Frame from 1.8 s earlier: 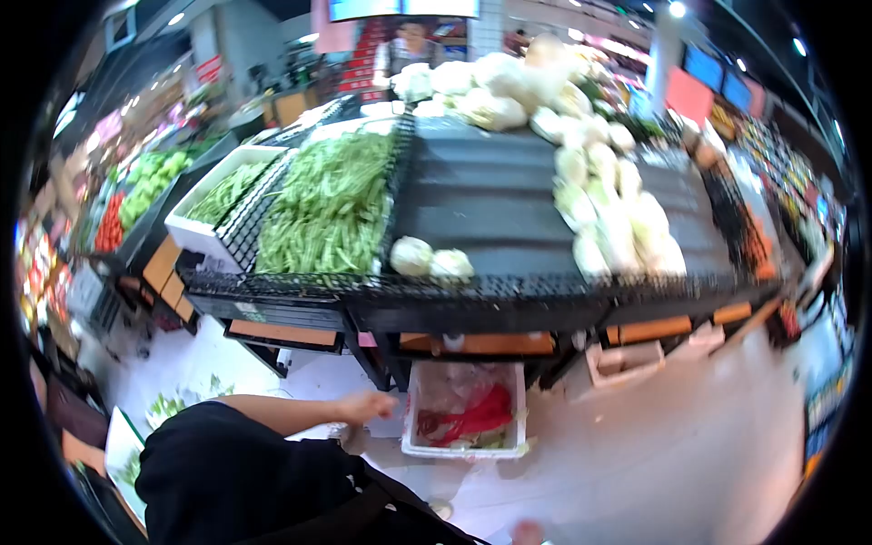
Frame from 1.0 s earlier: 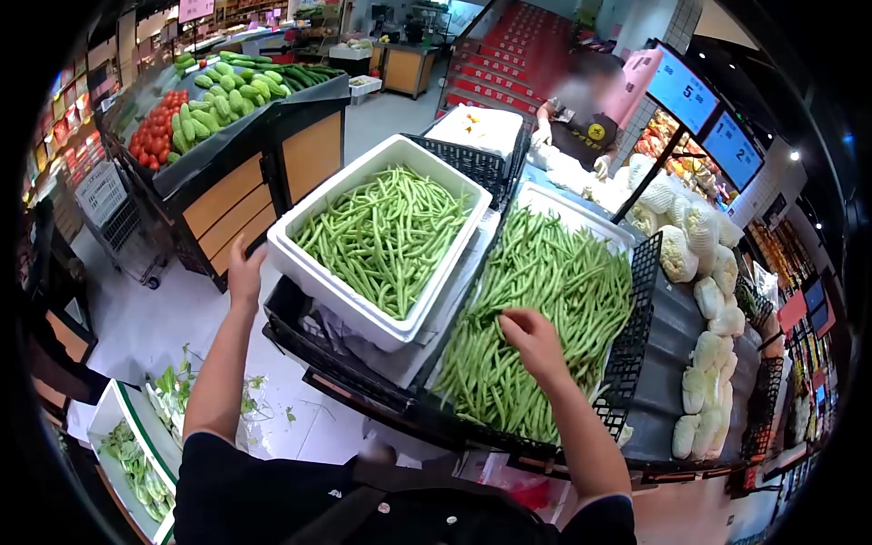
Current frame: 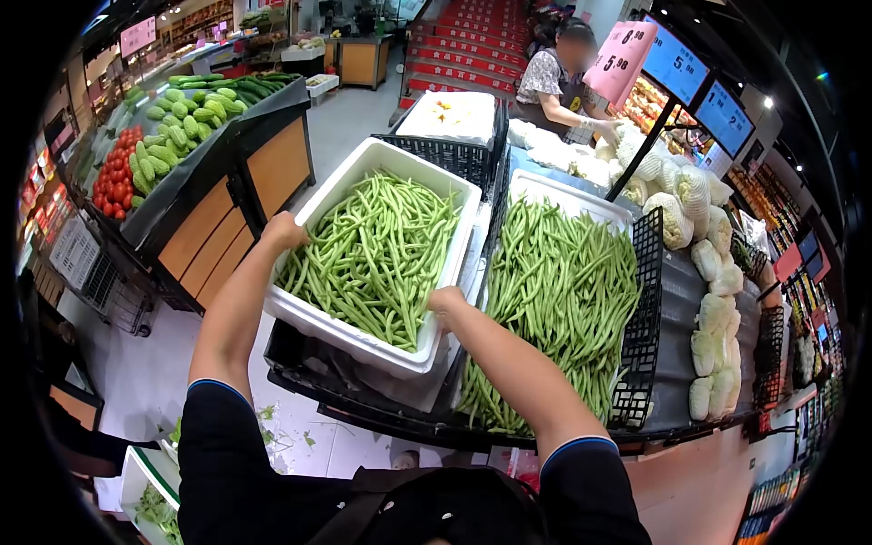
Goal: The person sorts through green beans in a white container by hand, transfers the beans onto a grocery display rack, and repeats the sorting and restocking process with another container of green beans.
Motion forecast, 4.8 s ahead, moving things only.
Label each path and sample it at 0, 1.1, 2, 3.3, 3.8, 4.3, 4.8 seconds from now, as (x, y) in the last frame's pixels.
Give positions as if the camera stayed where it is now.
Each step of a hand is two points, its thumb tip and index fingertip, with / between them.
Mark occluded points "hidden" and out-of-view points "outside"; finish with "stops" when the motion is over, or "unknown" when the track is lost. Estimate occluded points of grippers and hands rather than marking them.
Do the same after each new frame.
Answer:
white foam box of green beans: (373, 253) outside outside (535, 515) (527, 503) (525, 502) (523, 515)
right hand: (423, 300)/(434, 302) outside (540, 538)/(524, 528) outside/(575, 544) outside outside/(598, 534) outside/(590, 541)

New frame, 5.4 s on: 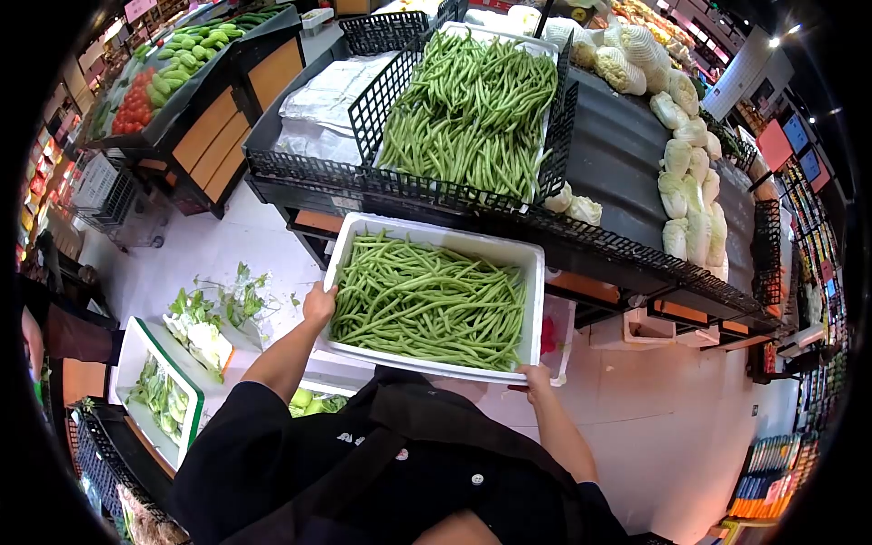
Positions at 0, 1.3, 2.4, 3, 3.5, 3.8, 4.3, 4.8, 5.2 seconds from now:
bunch of green beans: hidden hidden (449, 269) (439, 302) (438, 297) (445, 292) (447, 277) (446, 288) (444, 286)
left hand: (335, 287)/(324, 287) (419, 307)/(426, 259) (427, 294)/(427, 273) (420, 341)/(432, 316) (434, 325)/(441, 299) (436, 313)/(440, 282) (448, 292)/(459, 270) (430, 283)/(458, 282) (422, 290)/(457, 285)
right hand: (518, 369)/(520, 361) (471, 323)/(468, 278) (441, 285)/(445, 277) (426, 328)/(436, 306) (421, 317)/(435, 295) (431, 297)/(441, 289) (445, 266)/(452, 270) (473, 235)/(451, 248) (444, 212)/(438, 234)

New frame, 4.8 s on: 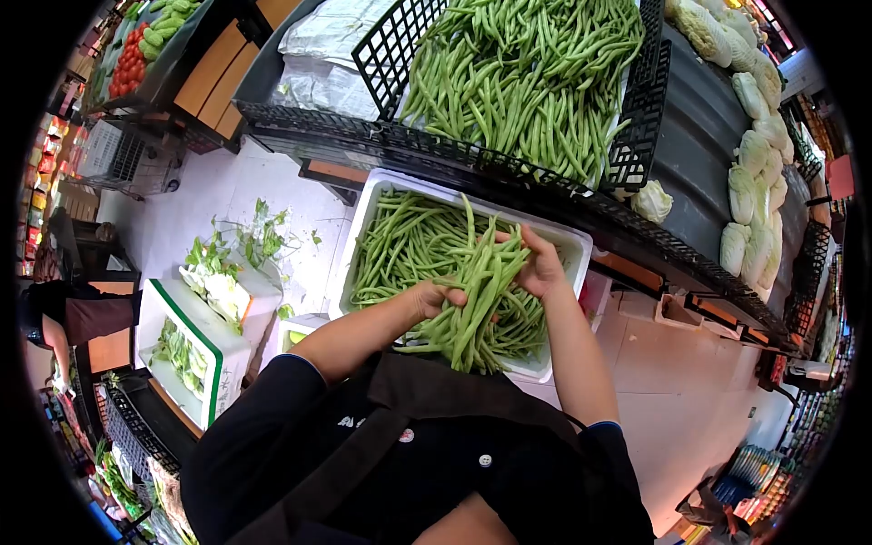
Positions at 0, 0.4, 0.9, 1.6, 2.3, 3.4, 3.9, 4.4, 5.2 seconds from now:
bunch of green beans: (481, 293) (479, 295) (469, 297) (474, 269) (492, 257) (476, 80) hidden hidden hidden
left hand: (461, 298)/(496, 287) (451, 304)/(494, 291) (448, 290)/(487, 274) (470, 305)/(470, 238) (477, 307)/(494, 242) (447, 72)/(428, 44) (440, 55)/(438, 54) (419, 242)/(381, 213) (412, 243)/(395, 226)
right hand: (522, 228)/(492, 235) (488, 198)/(477, 223) (615, 138)/(612, 171) (450, 305)/(480, 261) (473, 266)/(484, 243) (524, 106)/(537, 103) (484, 112)/(492, 115) (465, 296)/(493, 254) (460, 254)/(480, 228)

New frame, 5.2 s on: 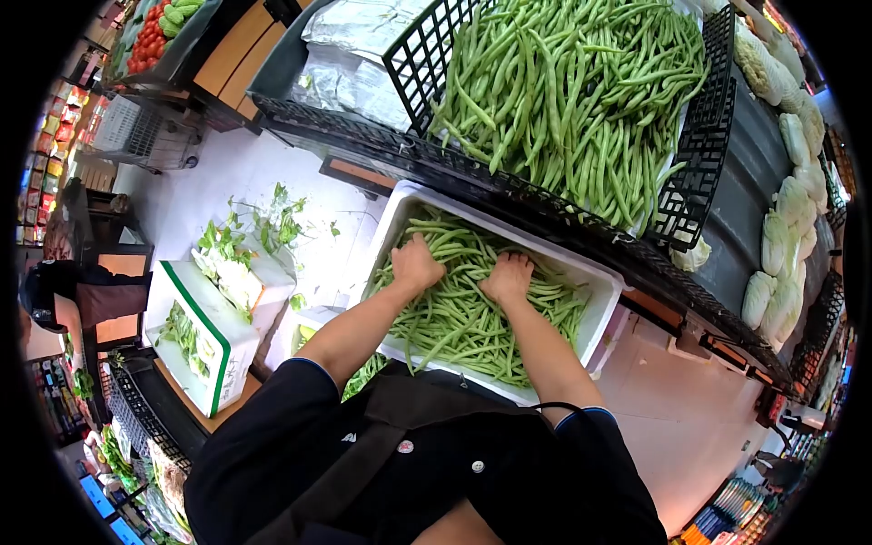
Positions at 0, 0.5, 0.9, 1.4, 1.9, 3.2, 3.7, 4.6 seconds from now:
bunch of green beans: hidden (475, 312) (502, 305) (505, 321) (516, 329) (578, 218) (603, 141) hidden
left hand: (437, 266)/(420, 245) (439, 319)/(428, 285) (484, 340)/(501, 293) (490, 353)/(521, 301) (483, 363)/(517, 325) (602, 254)/(580, 219) (601, 110)/(579, 95) (455, 257)/(444, 237)
right hand: (485, 281)/(509, 254) (534, 335)/(547, 312) (490, 339)/(513, 303) (501, 349)/(531, 287) (574, 262)/(554, 264) (548, 262)/(575, 215) (619, 144)/(663, 131) (554, 349)/(584, 305)

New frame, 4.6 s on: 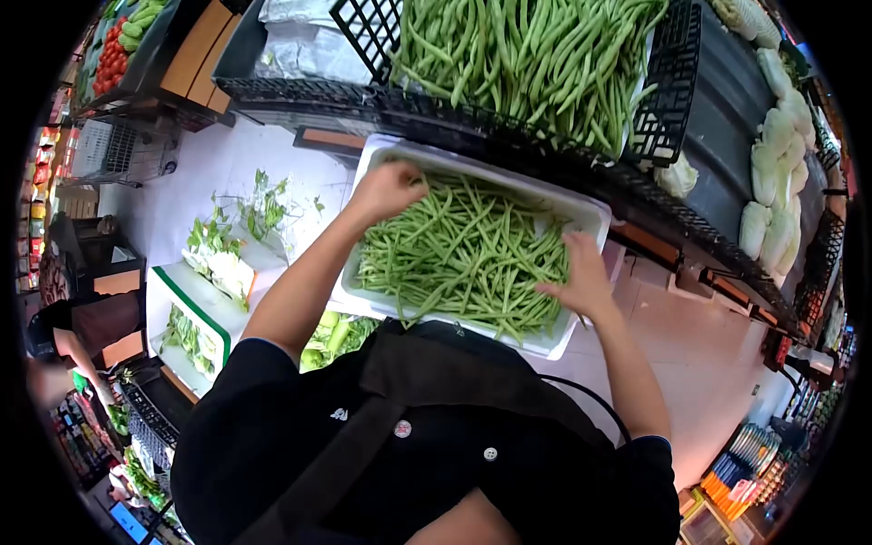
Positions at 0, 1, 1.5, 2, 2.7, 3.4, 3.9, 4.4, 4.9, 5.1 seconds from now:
bunch of green beans: hidden hidden hidden (493, 276) (483, 248) (484, 263) (485, 260) (468, 266) (491, 238) (492, 231)
left hand: (429, 196)/(417, 180) (431, 306)/(451, 242) (440, 291)/(466, 250) (428, 284)/(460, 245) (468, 263)/(485, 258) (464, 292)/(494, 272) (457, 303)/(510, 286) (438, 312)/(473, 290) (482, 268)/(490, 227) (499, 243)/(493, 222)
right hand: (545, 283)/(570, 234) (465, 279)/(513, 225) (470, 273)/(511, 235) (534, 285)/(546, 264) (467, 265)/(476, 243) (550, 247)/(500, 232) (522, 189)/(486, 182) (662, 137)/(649, 139) (510, 207)/(501, 206) (514, 205)/(509, 206)

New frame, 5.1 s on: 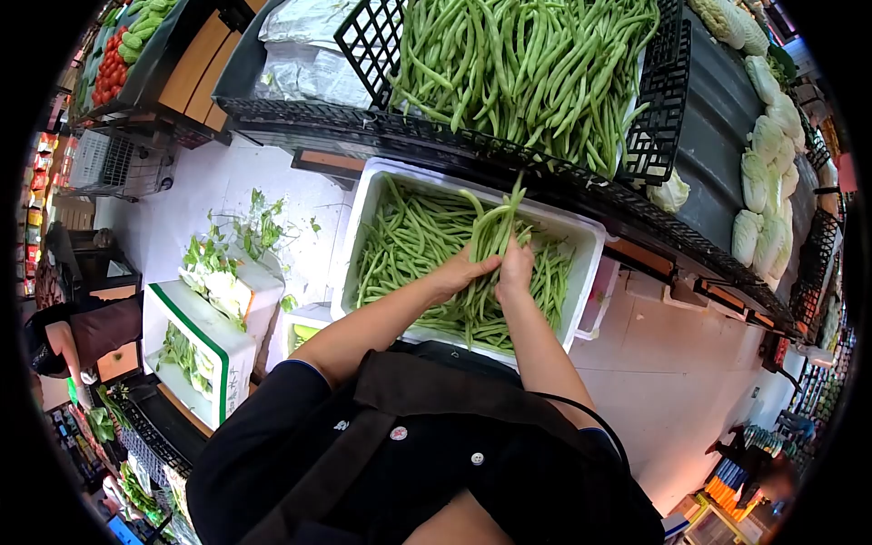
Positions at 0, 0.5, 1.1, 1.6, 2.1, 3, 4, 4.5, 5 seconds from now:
bunch of green beans: (490, 252) (479, 281) (624, 136) (628, 106) hidden hidden hidden hidden hidden
left hand: (498, 265)/(491, 243) (478, 307)/(491, 254) (635, 180)/(621, 112) (611, 97)/(611, 62) (595, 200)/(586, 195) (425, 316)/(445, 263) (416, 316)/(456, 283) (397, 306)/(435, 252) (466, 291)/(460, 246)
right hand: (511, 226)/(506, 227) (452, 301)/(503, 247) (617, 79)/(616, 95) (653, 66)/(644, 69) (665, 190)/(664, 190) (487, 342)/(507, 293) (512, 326)/(503, 302) (553, 320)/(537, 276) (476, 293)/(488, 264)

